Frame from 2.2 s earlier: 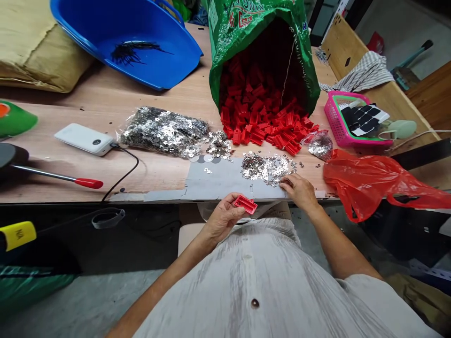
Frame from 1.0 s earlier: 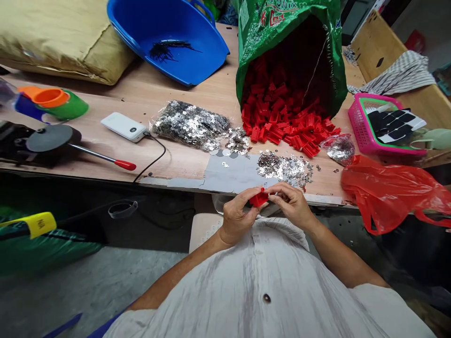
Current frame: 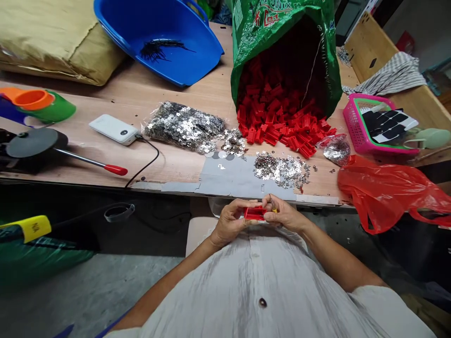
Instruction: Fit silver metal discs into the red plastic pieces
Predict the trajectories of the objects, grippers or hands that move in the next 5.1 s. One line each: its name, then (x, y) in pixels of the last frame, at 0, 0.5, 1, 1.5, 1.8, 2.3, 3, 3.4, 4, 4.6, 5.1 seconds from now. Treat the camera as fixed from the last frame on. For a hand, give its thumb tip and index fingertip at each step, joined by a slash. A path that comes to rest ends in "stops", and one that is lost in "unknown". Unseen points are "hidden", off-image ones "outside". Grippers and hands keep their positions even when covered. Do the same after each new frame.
red plastic piece: (255, 214) (248, 201) (248, 194) (252, 196) (253, 195) (251, 191) (247, 188) (247, 188) (242, 188) (249, 195) hidden
small yellow-handled metal tool: (273, 207) (272, 201) (271, 196) (270, 190) (271, 191) (274, 192) (261, 193) (260, 193) (264, 191) hidden hidden
left hand: (258, 223)/(255, 208) (252, 207)/(246, 196) (253, 201)/(247, 190) (259, 202)/(258, 187) (259, 202)/(257, 185) (255, 197)/(251, 181) (251, 194)/(254, 185) (250, 195)/(254, 186) (246, 187)/(241, 183) (244, 189)/(245, 194) (239, 207)/(228, 206)
right hand: (264, 214)/(265, 207) (272, 175)/(271, 175) (272, 175)/(271, 171) (260, 192)/(261, 189) (260, 193)/(261, 189) (265, 191)/(262, 188) (262, 195)/(255, 193) (260, 194)/(255, 194) (262, 195)/(255, 186) (260, 191)/(250, 188) (279, 148)/(274, 141)

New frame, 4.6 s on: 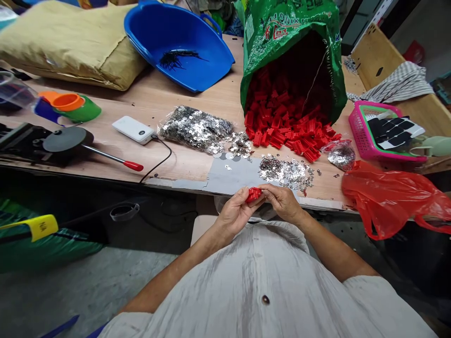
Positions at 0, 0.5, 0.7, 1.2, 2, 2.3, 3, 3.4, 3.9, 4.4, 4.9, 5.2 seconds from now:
red plastic piece: hidden hidden hidden (256, 203) (254, 197) (256, 196) (259, 195) (259, 199) (261, 205) (258, 208) (250, 201) (251, 199)
small yellow-handled metal tool: hidden hidden hidden hidden hidden hidden (278, 192) (276, 197) (279, 196) (275, 203) hidden hidden
left hand: (249, 189)/(250, 193) (243, 206)/(233, 205) (247, 208)/(245, 205) (259, 207)/(261, 194) (257, 201)/(254, 190) (261, 202)/(256, 190) (265, 203)/(262, 188) (263, 205)/(262, 191) (266, 208)/(268, 197) (261, 216)/(262, 201) (251, 207)/(249, 195) (253, 205)/(250, 192)
right hand: (264, 191)/(254, 188) (284, 151)/(279, 145) (283, 150)/(280, 147) (257, 200)/(258, 205) (282, 178)/(280, 178) (286, 174)/(284, 173) (272, 193)/(269, 193) (269, 196)/(265, 198) (265, 200)/(271, 198) (265, 208)/(268, 202) (280, 187)/(279, 184) (284, 180)/(284, 181)

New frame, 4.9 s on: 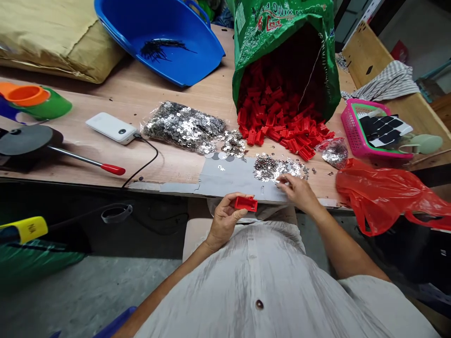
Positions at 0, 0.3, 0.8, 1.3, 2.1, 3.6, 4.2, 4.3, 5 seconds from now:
red plastic piece: (246, 204) (247, 201) (248, 196) (249, 195) (244, 192) (243, 191) (247, 199) (247, 199) (239, 210)
left hand: (247, 210)/(244, 197) (249, 208)/(245, 194) (248, 198)/(247, 183) (250, 195)/(250, 179) (250, 201)/(248, 184) (249, 198)/(250, 188) (242, 191)/(243, 198) (241, 190)/(244, 195) (242, 206)/(235, 208)
right hand: (276, 188)/(275, 184) (280, 179)/(280, 181) (276, 184)/(275, 184) (265, 201)/(255, 203) (267, 197)/(257, 191) (259, 195)/(252, 191) (255, 203)/(245, 193) (254, 203)/(245, 192) (259, 161)/(256, 153)

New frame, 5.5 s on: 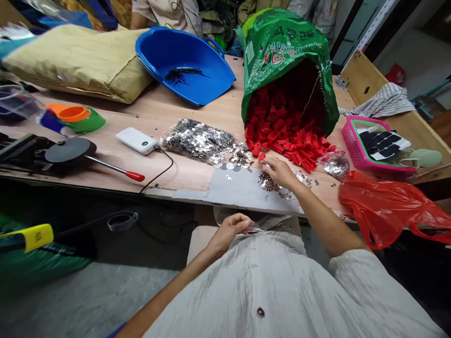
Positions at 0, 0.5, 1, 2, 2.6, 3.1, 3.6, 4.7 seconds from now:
red plastic piece: (261, 158) (254, 205) (255, 202) (258, 209) (259, 210) (260, 212) (262, 213) (261, 218)
left hand: (251, 219)/(250, 219) (260, 211)/(257, 199) (254, 204)/(253, 190) (255, 204)/(258, 202) (256, 204)/(258, 205) (256, 206)/(259, 206) (259, 206)/(260, 204) (266, 226)/(268, 214)
right hand: (264, 169)/(258, 165) (280, 197)/(275, 192) (288, 183)/(285, 182) (266, 199)/(260, 198) (264, 203)/(261, 204) (264, 204)/(263, 206) (268, 206)/(270, 205) (267, 217)/(269, 210)

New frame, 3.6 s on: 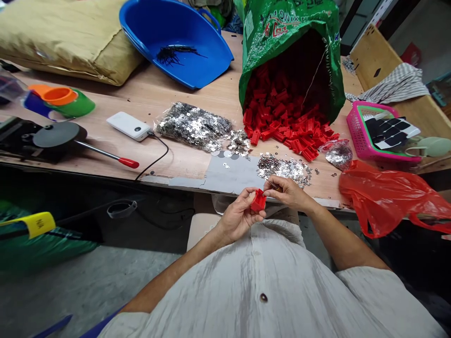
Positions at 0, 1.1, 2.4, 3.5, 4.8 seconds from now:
red plastic piece: (259, 201) (258, 206) (253, 198) (253, 192) (254, 193)
small yellow-handled metal tool: hidden (275, 201) hidden (280, 186) hidden
left hand: (256, 194)/(257, 192) (263, 214)/(264, 203) (257, 202)/(252, 190) (259, 198)/(254, 183) (258, 198)/(257, 181)
right hand: (265, 194)/(267, 194) (263, 206)/(267, 199) (283, 173)/(284, 175) (266, 189)/(266, 188) (265, 202)/(255, 201)

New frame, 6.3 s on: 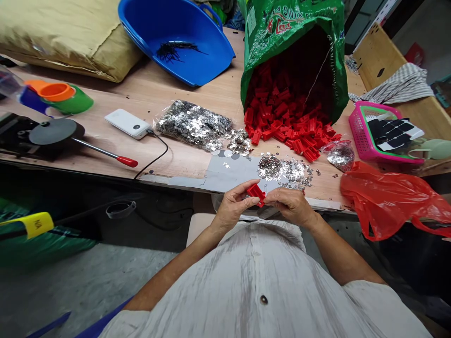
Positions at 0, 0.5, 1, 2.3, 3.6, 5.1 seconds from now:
red plastic piece: (256, 193) (256, 194) (247, 188) (244, 187) hidden hidden
red plastic piece: hidden hidden hidden hidden (301, 145) (253, 196)
small yellow-handled metal tool: hidden (277, 194) (266, 192) (266, 192) hidden (284, 190)
left hand: (260, 200)/(259, 181) (259, 200)/(258, 183) (252, 195)/(255, 184) (252, 191)/(248, 184) (243, 203)/(238, 202) (262, 203)/(255, 191)
right hand: (270, 202)/(262, 204) (267, 201)/(264, 191) (264, 194)/(258, 189) (264, 196)/(257, 188) (299, 148)/(304, 144) (274, 189)/(275, 190)

